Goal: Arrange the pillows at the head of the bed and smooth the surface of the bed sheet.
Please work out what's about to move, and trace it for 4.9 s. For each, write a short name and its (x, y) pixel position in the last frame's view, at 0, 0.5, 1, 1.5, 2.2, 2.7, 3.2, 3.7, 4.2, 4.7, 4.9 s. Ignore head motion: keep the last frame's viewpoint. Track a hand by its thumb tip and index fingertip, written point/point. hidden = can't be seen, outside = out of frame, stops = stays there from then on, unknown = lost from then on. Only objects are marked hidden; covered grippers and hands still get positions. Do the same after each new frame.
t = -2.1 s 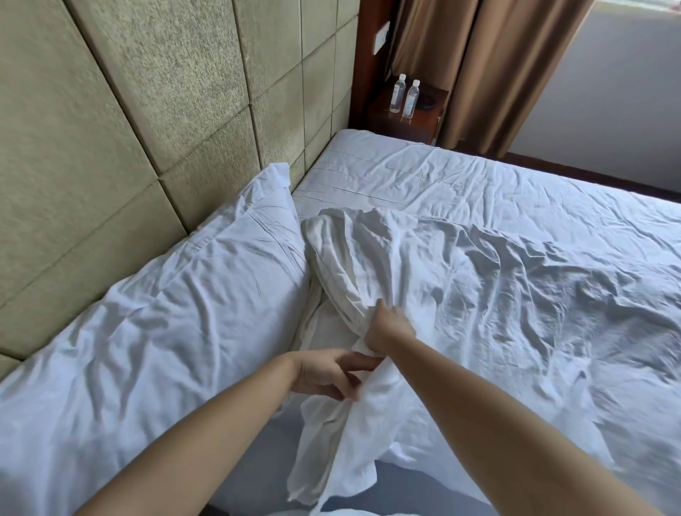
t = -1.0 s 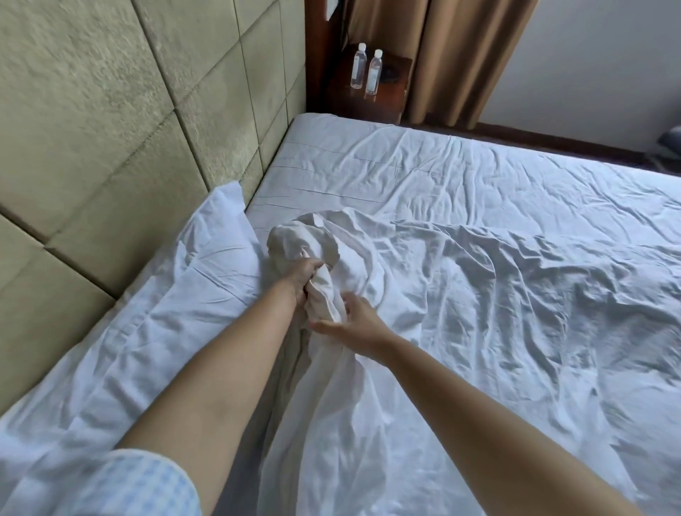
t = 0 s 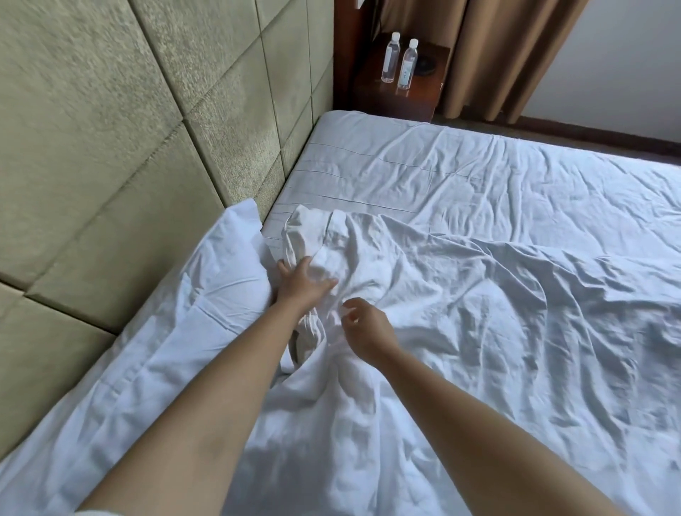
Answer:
white pillow in a loose pillowcase: (351, 367) (340, 340) (326, 349) (378, 337) (394, 427) (365, 441) (356, 436) (376, 469) (374, 410) (383, 405) (406, 430)
left hand: (336, 277)/(306, 250) (253, 203)/(250, 211) (274, 252)/(274, 239) (304, 308)/(265, 280) outside/(252, 500) outside outside outside (315, 471)/(280, 447) (350, 453)/(338, 435) (344, 463)/(336, 447)
right hand: (350, 316)/(343, 303) (358, 300)/(349, 293) (330, 319)/(335, 297) (337, 358)/(341, 327) (343, 464)/(330, 427) (322, 499)/(314, 449) (288, 502)/(295, 459) (337, 499)/(335, 416) (362, 448)/(382, 420) (391, 457)/(409, 415) (399, 484)/(412, 441)

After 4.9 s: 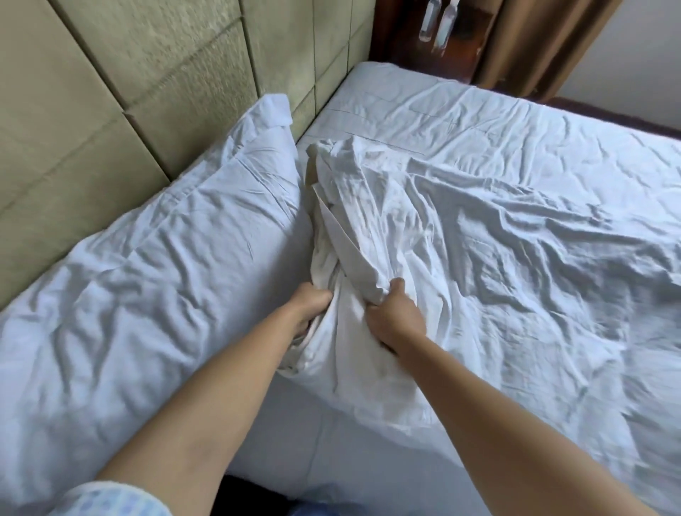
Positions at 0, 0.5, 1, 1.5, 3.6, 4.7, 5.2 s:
white pillow in a loose pillowcase: (388, 277) (344, 264) (388, 328) (386, 318) (351, 345) (357, 297) (349, 293)
left hand: (337, 295)/(333, 292) (320, 164)/(305, 176) (346, 372)/(362, 356) (326, 341)/(338, 345) (297, 364)/(296, 336) (326, 223)/(328, 214) (274, 164)/(286, 154)
right hand: (376, 305)/(391, 286) (342, 165)/(376, 159) (356, 326)/(404, 315) (382, 342)/(401, 311) (385, 391)/(394, 391) (394, 238)/(396, 238) (396, 233)/(409, 200)

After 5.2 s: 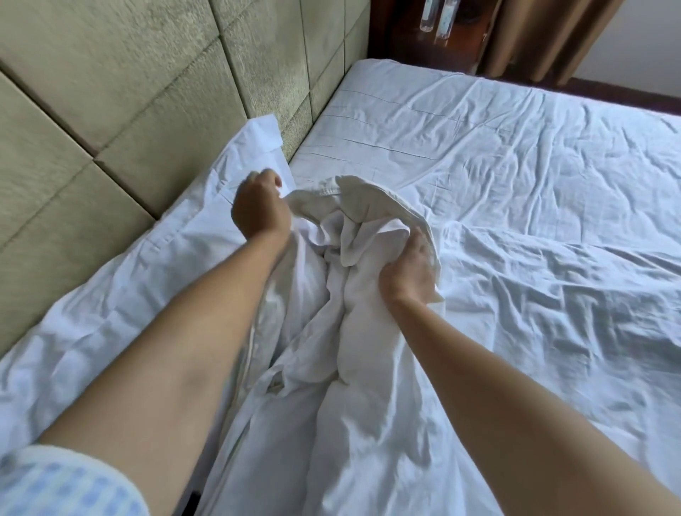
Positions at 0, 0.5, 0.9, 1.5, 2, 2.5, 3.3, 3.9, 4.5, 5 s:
white pillow in a loose pillowcase: (351, 335) (348, 337) (361, 327) (344, 320) (367, 348) (341, 367) (335, 323) (341, 289) (337, 270) (338, 277)
left hand: (262, 196)/(275, 182) (332, 280)/(330, 284) (342, 261)/(337, 248) (294, 238)/(302, 231) (348, 286)/(354, 291) (326, 282)/(313, 265) (364, 203)/(316, 181) (324, 219)/(318, 167) (326, 188)/(326, 174) (321, 183)/(317, 177)
right hand: (402, 264)/(415, 224) (355, 291)/(350, 264) (378, 288)/(365, 250) (349, 249)/(347, 228) (396, 310)/(451, 305) (334, 334)/(340, 322) (348, 268)/(339, 272) (358, 192)/(390, 200) (390, 149)/(386, 152) (385, 202)/(388, 197)

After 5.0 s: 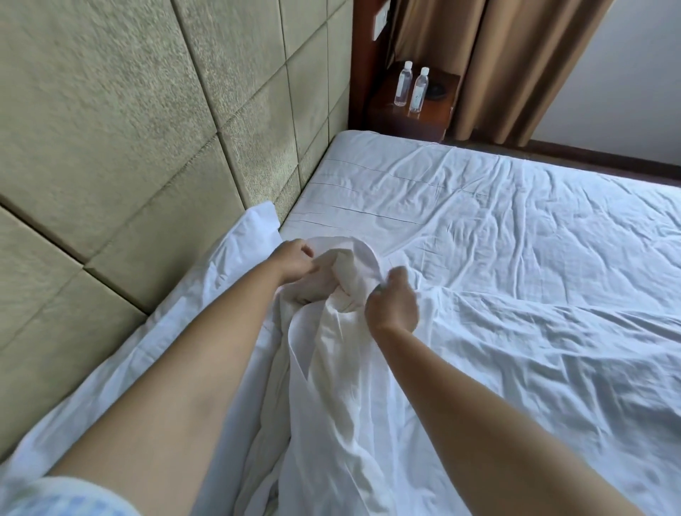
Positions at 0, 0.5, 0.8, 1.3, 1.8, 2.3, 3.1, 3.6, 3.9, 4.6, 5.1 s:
white pillow in a loose pillowcase: (340, 367) (339, 408) (351, 461) (336, 497) (320, 502) (319, 441) outside outside outside outside outside
left hand: (318, 267)/(314, 260) (312, 294)/(302, 278) (366, 389)/(311, 344) (280, 504)/(273, 460) outside/(252, 478) outside/(277, 451) outside outside outside outside outside
right hand: (385, 289)/(387, 282) (344, 351)/(348, 336) (376, 451)/(375, 451) outside (320, 501)/(329, 473) (278, 449)/(355, 426) outside/(505, 468) (432, 506)/(463, 443) (532, 508)/(547, 431) outside outside

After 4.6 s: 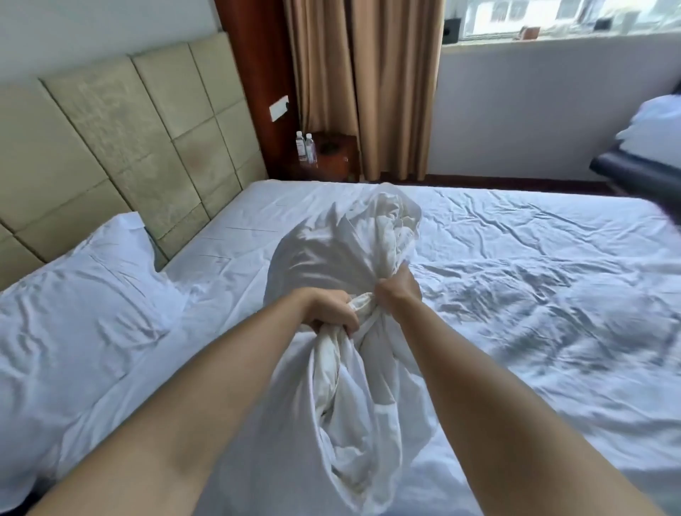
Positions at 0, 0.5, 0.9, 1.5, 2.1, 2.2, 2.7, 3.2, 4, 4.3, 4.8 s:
white pillow in a loose pillowcase: (335, 335) (361, 347) (431, 354) (425, 362) (426, 378) (429, 378) (411, 382) (408, 391) (364, 401) (366, 395) (379, 438)
left hand: (349, 332)/(357, 327) (361, 342)/(371, 333) (467, 381)/(469, 369) (472, 380)/(474, 365) (469, 408)/(473, 397) (477, 411)/(475, 397) (483, 436)/(487, 424) (360, 481)/(375, 474) outside/(278, 467) (258, 508)/(268, 474) outside
right hand: (386, 284)/(407, 261) (400, 294)/(407, 272) (482, 336)/(488, 328) (474, 348)/(452, 377) (472, 424)/(469, 457) (472, 430)/(467, 473) (482, 488)/(476, 506) (456, 456)/(482, 438) outside/(330, 489) outside/(335, 484) outside/(359, 492)

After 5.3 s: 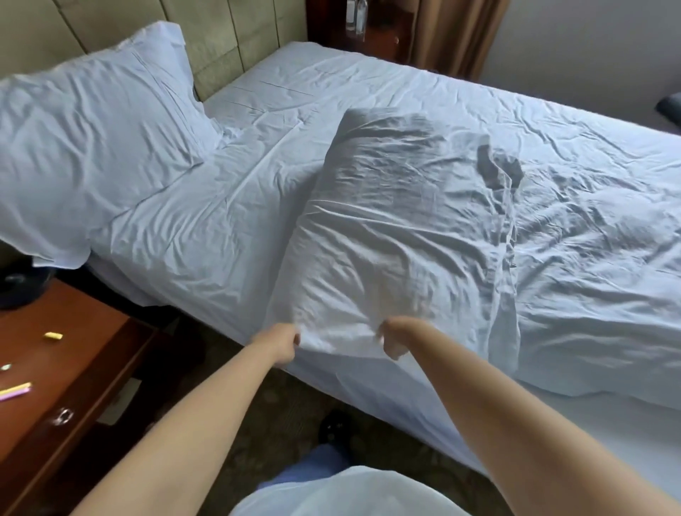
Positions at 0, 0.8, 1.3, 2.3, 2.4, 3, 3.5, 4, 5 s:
white pillow in a loose pillowcase: (399, 234) (409, 234) (447, 233) (444, 234) (454, 231) (491, 237) (497, 238) (477, 243) (459, 243)
left hand: (289, 344)/(297, 342) (394, 311)/(399, 287) (481, 350)/(448, 297) (446, 341)/(436, 317) (456, 346)/(442, 319) (480, 348)/(469, 315) (503, 381)/(478, 336) (494, 375)/(460, 336) (463, 334)/(432, 360)
right hand: (397, 346)/(384, 335) (443, 305)/(452, 281) (478, 292)/(474, 287) (469, 330)/(468, 328) (466, 346)/(454, 337) (493, 357)/(486, 349) (510, 374)/(486, 358) (510, 332)/(498, 342) (483, 317)/(477, 326)

